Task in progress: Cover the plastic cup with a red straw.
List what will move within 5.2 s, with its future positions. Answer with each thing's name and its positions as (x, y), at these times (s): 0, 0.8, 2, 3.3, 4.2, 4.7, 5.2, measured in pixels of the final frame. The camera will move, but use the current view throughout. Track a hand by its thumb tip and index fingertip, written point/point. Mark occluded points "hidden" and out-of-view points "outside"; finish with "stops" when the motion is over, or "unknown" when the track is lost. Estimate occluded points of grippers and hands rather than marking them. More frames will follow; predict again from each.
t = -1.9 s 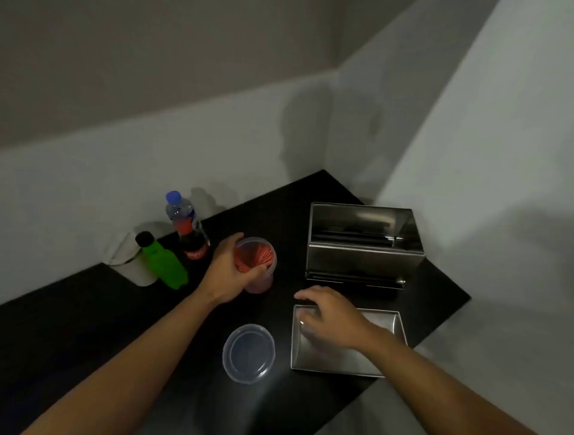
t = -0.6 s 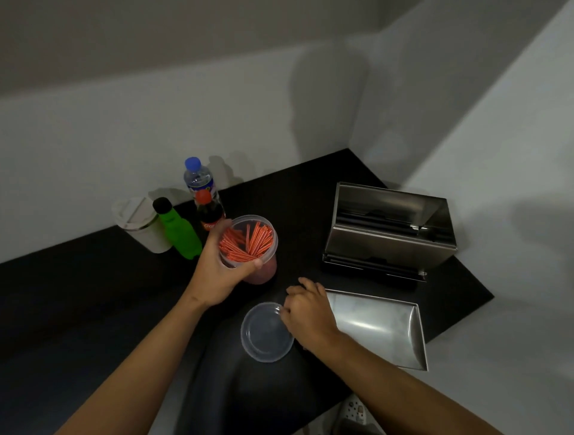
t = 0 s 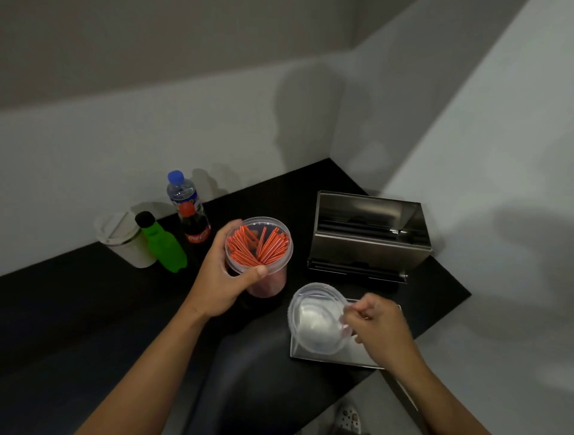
clear plastic cup of red straws: (262, 257) (323, 286) (344, 280) (348, 279) (347, 285) (352, 265) (352, 257)
clear round plastic lid: (319, 318) (366, 267) (366, 246) (366, 251) (363, 245) (372, 229) (386, 239)
left hand: (267, 266)/(242, 220) (336, 286)/(322, 245) (333, 235)/(345, 210) (355, 257)/(355, 234) (346, 244)/(350, 225) (338, 237)/(332, 211) (349, 254)/(343, 232)
right hand: (343, 317)/(347, 320) (369, 293)/(366, 272) (377, 274)/(371, 248) (370, 285)/(369, 253) (366, 269)/(368, 235) (373, 257)/(380, 229) (385, 245)/(380, 224)

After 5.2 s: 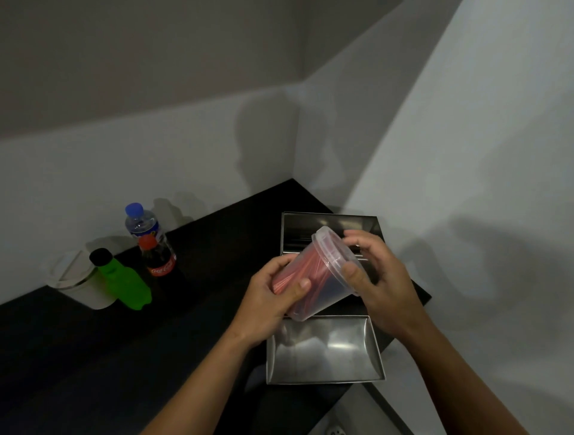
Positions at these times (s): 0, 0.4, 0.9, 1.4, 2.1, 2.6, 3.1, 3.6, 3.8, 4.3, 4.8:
clear plastic cup of red straws: (314, 276) (317, 279) (311, 273) (315, 268) (304, 276) (307, 286) (310, 278) (293, 277) (276, 274) (229, 281) (223, 292)
clear round plastic lid: (339, 257) (346, 263) (343, 262) (345, 261) (325, 268) (327, 279) (314, 272) (295, 269) (276, 267) (228, 271) (222, 282)
left hand: (310, 274)/(305, 252) (308, 265)/(309, 252) (278, 236)/(303, 249) (284, 243)/(297, 240) (271, 245)/(292, 254) (274, 244)/(299, 258) (291, 261)/(305, 249) (267, 246)/(282, 253) (249, 244)/(259, 247) (209, 268)/(215, 265) (206, 286)/(203, 273)
right hand: (341, 262)/(338, 241) (337, 266)/(333, 223) (331, 264)/(332, 221) (333, 257)/(338, 218) (309, 267)/(320, 227) (333, 248)/(319, 249) (337, 236)/(321, 260) (319, 251)/(306, 259) (300, 251)/(291, 257) (253, 265)/(248, 263) (244, 278)/(248, 269)

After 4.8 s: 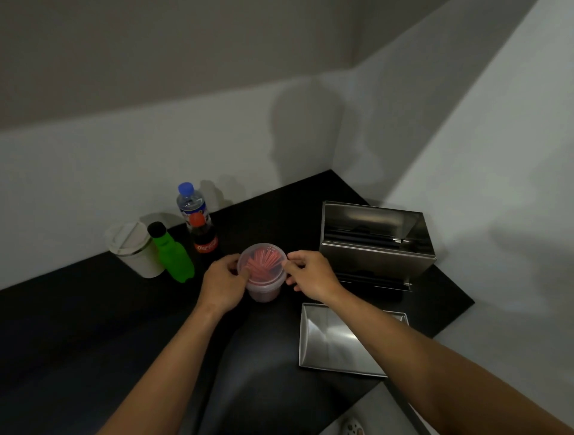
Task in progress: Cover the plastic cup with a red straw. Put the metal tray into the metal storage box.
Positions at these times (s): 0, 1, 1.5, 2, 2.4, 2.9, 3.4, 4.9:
curved metal tray lid: (352, 341) (357, 342) (363, 327) (392, 299) (380, 265) (379, 229) (379, 210) (370, 217)
left hand: (247, 266)/(245, 254) (330, 324)/(302, 295) (336, 318)/(325, 303) (372, 311)/(348, 247) (344, 247)/(335, 229) (330, 196)/(326, 207) (340, 203)/(333, 199) (356, 216)/(336, 195)
right hand: (284, 263)/(287, 254) (392, 318)/(404, 301) (405, 309)/(417, 296) (414, 285)/(410, 315) (459, 264)/(418, 272) (443, 247)/(435, 243) (442, 203)/(436, 214) (395, 210)/(402, 194)

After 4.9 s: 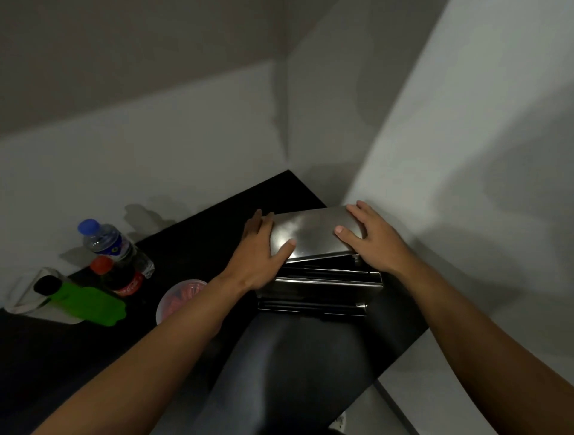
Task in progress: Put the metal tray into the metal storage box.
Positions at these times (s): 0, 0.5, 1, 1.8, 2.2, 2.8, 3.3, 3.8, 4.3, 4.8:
curved metal tray lid: (314, 235) (316, 238) (321, 245) (322, 254) (321, 253) (322, 255) (321, 256) (319, 257) (316, 257) (309, 244)
metal storage box: (317, 278) (317, 278) (317, 278) (317, 278) (317, 278) (317, 278) (317, 278) (315, 294) (315, 293) (310, 279)
left hand: (292, 240)/(273, 213) (304, 251)/(289, 217) (303, 258)/(287, 222) (315, 277)/(306, 234) (316, 287)/(318, 232) (310, 289)/(324, 225) (306, 284)/(301, 224) (293, 272)/(276, 233) (284, 276)/(260, 239) (275, 268)/(253, 237)
right hand: (338, 228)/(349, 205) (346, 239)/(356, 212) (346, 263)/(358, 223) (350, 290)/(355, 236) (344, 286)/(352, 226) (348, 290)/(353, 227) (336, 288)/(353, 225) (346, 287)/(372, 239) (344, 291)/(373, 249) (335, 268)/(364, 231)

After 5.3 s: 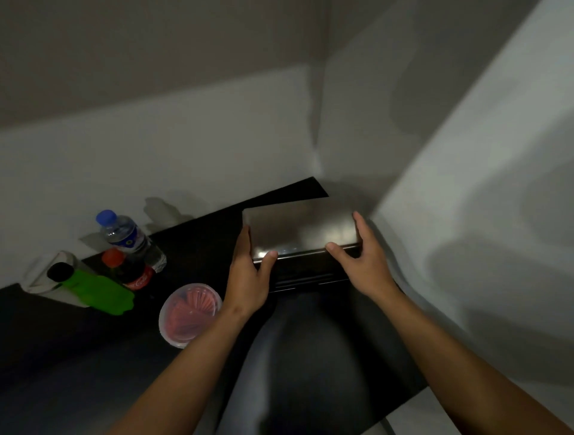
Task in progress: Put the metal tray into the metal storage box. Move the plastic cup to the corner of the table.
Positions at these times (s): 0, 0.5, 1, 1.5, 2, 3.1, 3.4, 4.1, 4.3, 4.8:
clear plastic cup of red straws: (193, 317) (193, 317) (193, 317) (193, 317) (193, 317) (193, 317) (189, 323) (191, 319) (193, 307) (197, 268)
clear round plastic lid: (190, 314) (190, 314) (190, 314) (190, 314) (190, 314) (190, 314) (188, 314) (191, 310) (192, 298) (196, 260)
curved metal tray lid: (301, 228) (292, 206) (286, 189) (282, 176) stops
metal storage box: (304, 263) (296, 239) (292, 220) (288, 206) (288, 206) (284, 202) stops
left hand: (273, 251)/(253, 220) (267, 229)/(243, 205) (264, 209)/(240, 192) (263, 197)/(240, 181) (261, 198)/(243, 182) (195, 299)/(195, 274) (179, 320)/(171, 283) (184, 337)/(175, 295) (188, 321)/(175, 285) (197, 279)/(189, 251)
right hand: (329, 245)/(355, 212) (318, 218)/(338, 190) (312, 200)/(330, 174) (310, 187)/(322, 162) (311, 187)/(322, 160) (253, 315)/(259, 282) (205, 349)/(219, 305) (203, 330)/(223, 291) (203, 317)/(223, 278) (208, 275)/(215, 245)

